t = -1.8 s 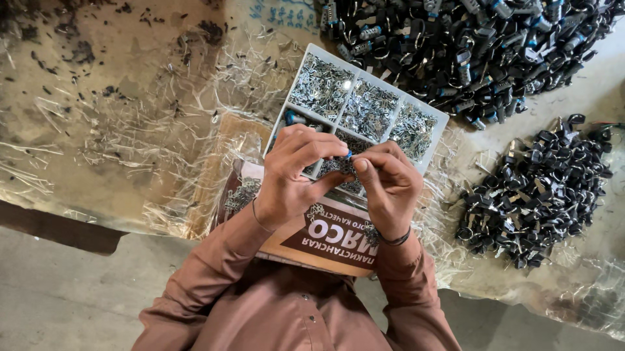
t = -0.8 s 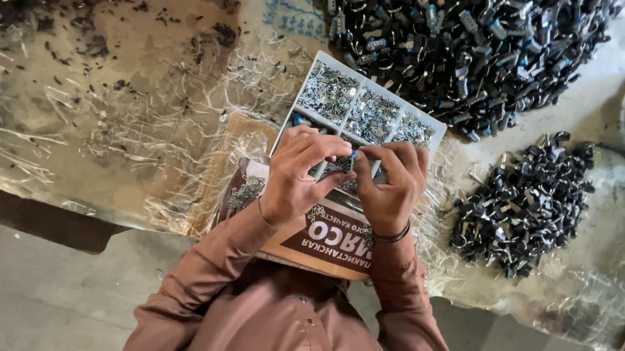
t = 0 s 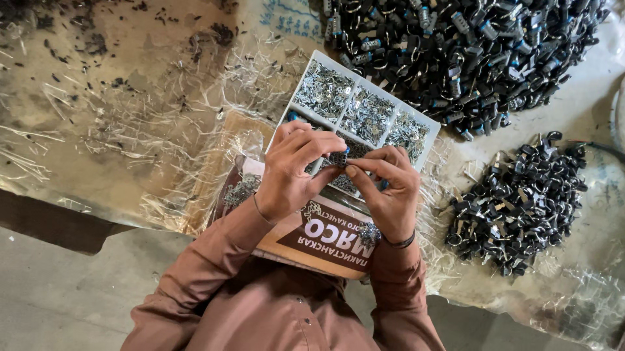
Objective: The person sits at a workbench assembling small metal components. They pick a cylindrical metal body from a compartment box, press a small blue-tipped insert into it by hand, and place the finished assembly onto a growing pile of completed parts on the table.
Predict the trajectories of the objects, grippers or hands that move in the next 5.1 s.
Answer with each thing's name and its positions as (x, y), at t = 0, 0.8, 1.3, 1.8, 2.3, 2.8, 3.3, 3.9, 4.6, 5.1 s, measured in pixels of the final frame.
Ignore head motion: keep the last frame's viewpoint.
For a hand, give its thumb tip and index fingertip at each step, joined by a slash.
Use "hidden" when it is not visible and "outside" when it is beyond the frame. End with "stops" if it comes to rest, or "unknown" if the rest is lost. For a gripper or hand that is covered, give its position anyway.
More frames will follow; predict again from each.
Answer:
left hand: (338, 167)/(341, 146) (344, 170)/(348, 157) (343, 174)/(341, 151) (342, 172)/(342, 154) (346, 173)/(344, 149) (339, 168)/(340, 146) (341, 169)/(346, 151) (344, 173)/(346, 152) (344, 172)/(352, 157) (344, 173)/(346, 152)
right hand: (350, 170)/(352, 161) (348, 175)/(352, 166) (362, 168)/(360, 169) (354, 171)/(353, 166) (346, 165)/(354, 156) (357, 156)/(363, 151) (353, 165)/(355, 161) (356, 168)/(355, 165) stops

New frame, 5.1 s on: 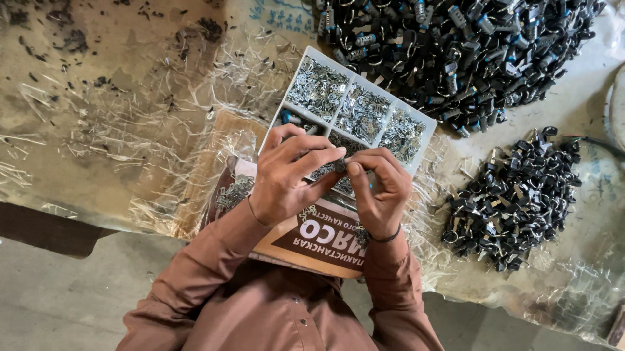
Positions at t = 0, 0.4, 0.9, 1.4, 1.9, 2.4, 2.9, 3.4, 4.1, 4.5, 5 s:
gray lock cylinder with blue cap: (341, 165) (341, 168) (340, 168) (339, 168) (342, 168) (339, 169) (328, 167) (325, 164) (310, 190) (343, 280) (252, 239)
black-headed keys on a ring: hidden hidden hidden hidden hidden hidden hidden hidden (409, 233) (419, 240) (419, 240)
left hand: (338, 171)/(341, 149) (337, 171)/(346, 152) (338, 174)/(344, 156) (340, 175)/(337, 152) (342, 177)/(340, 154) (342, 181)/(336, 160) (334, 178)/(324, 157) (331, 175)/(321, 153) (315, 202)/(303, 178) (344, 289)/(346, 271) (263, 249)/(246, 231)
right hand: (353, 163)/(351, 161) (350, 166)/(351, 163) (346, 168)/(349, 166) (352, 168)/(349, 166) (360, 171)/(360, 163) (404, 188)/(400, 179) (472, 173)/(496, 168) (513, 174)/(517, 170) (414, 239)/(418, 228) (391, 264)/(400, 257) (287, 253)/(308, 224)

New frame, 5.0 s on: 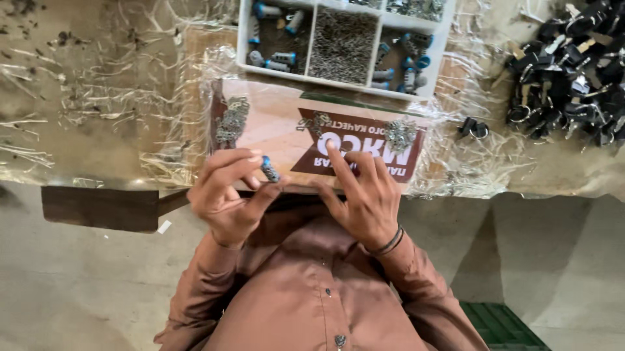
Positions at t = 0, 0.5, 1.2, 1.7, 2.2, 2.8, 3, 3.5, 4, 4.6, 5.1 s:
gray lock cylinder with blue cap: (270, 170) (332, 204) (337, 205) (332, 206) (289, 186) (307, 197) (303, 194) (324, 198) (324, 201) (328, 207) (329, 210)
left hand: (285, 180)/(260, 162) (338, 216)/(327, 192) (340, 217)/(333, 191) (337, 214)/(331, 193) (300, 197)/(282, 176) (314, 209)/(302, 186) (311, 207)/(299, 183) (325, 211)/(319, 185) (327, 209)/(319, 186) (331, 219)/(325, 195) (330, 222)/(324, 198)
right hand: (317, 182)/(331, 144) (353, 217)/(354, 211) (358, 205)/(363, 199) (342, 211)/(347, 199) (314, 178)/(328, 145) (305, 193)/(327, 143) (333, 197)/(335, 175) (350, 190)/(361, 184) (337, 198)/(341, 195) (334, 213)/(338, 195) (339, 210)/(339, 191)

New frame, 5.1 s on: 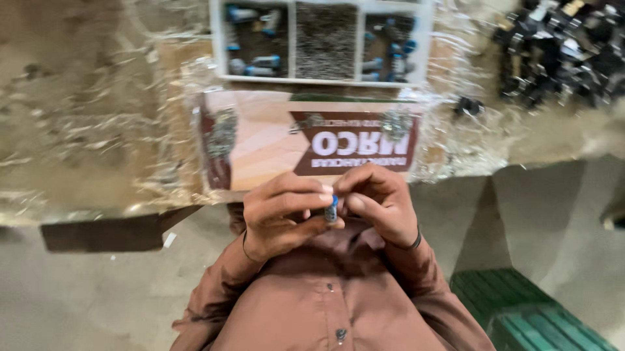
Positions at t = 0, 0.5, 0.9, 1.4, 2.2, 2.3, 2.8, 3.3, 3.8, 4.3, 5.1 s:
gray lock cylinder with blue cap: (331, 209) (281, 193) (304, 198) (313, 199) (322, 201) (325, 203) (329, 200) (332, 197) (334, 210) (340, 213) (341, 197)
left hand: (334, 220)/(325, 197) (293, 206)/(271, 183) (317, 210)/(299, 186) (322, 213)/(306, 188) (327, 210)/(316, 190) (330, 212)/(319, 190) (333, 209)/(321, 187) (335, 208)/(327, 186) (344, 217)/(334, 198) (349, 220)/(340, 200) (333, 208)/(335, 188)
right hand: (342, 206)/(339, 187) (317, 176)/(338, 135) (306, 182)/(333, 130) (322, 193)/(336, 165) (338, 223)/(335, 213) (343, 219)/(340, 209) (350, 205)/(353, 201) (344, 200)/(348, 192) (342, 210)/(339, 193) (345, 215)/(345, 198) (349, 206)/(352, 184)

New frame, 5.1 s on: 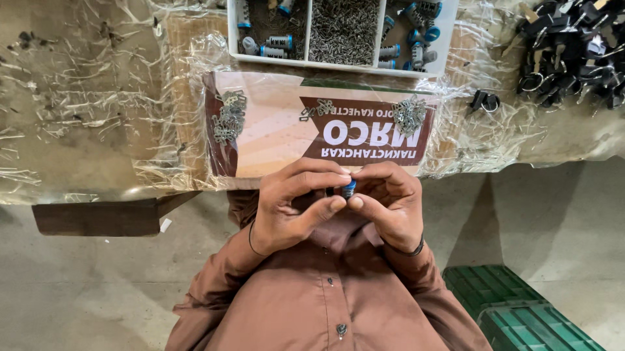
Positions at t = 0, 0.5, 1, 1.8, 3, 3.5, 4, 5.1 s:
gray lock cylinder with blue cap: (348, 189) (344, 187) (345, 190) (349, 190) (346, 198) (305, 174) (312, 177) (339, 182)
left hand: (341, 200)/(344, 179) (335, 188)/(338, 176) (337, 195)/(341, 183) (338, 202)/(344, 186) (348, 204)/(345, 186) (312, 184)/(297, 164) (320, 189)/(306, 167) (343, 193)/(337, 171)
right hand: (355, 199)/(359, 176) (347, 197)/(353, 176) (349, 199)/(353, 179) (353, 196)/(355, 182) (359, 202)/(354, 179) (368, 174)/(387, 156) (363, 181)/(408, 148) (342, 183)/(363, 146)

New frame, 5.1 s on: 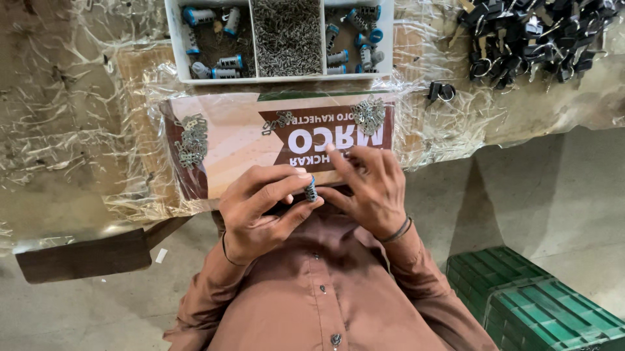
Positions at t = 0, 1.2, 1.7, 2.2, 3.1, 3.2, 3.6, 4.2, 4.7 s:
gray lock cylinder with blue cap: (310, 188) (305, 190) (320, 196) (319, 200) (287, 197) (297, 201) (311, 207) (312, 202) (317, 200)
left hand: (317, 199)/(305, 178) (315, 201)/(301, 179) (322, 208)/(314, 181) (316, 208)/(314, 185) (295, 210)/(278, 185) (303, 214)/(290, 189) (315, 220)/(307, 194) (314, 214)/(304, 190) (318, 210)/(313, 189)
right hand: (320, 189)/(333, 150) (338, 199)/(337, 194) (337, 198)/(345, 193) (337, 196)/(342, 198) (312, 196)/(312, 161) (318, 201)/(309, 187) (329, 229)/(329, 224) (331, 209)/(340, 204) (324, 216)/(326, 208)

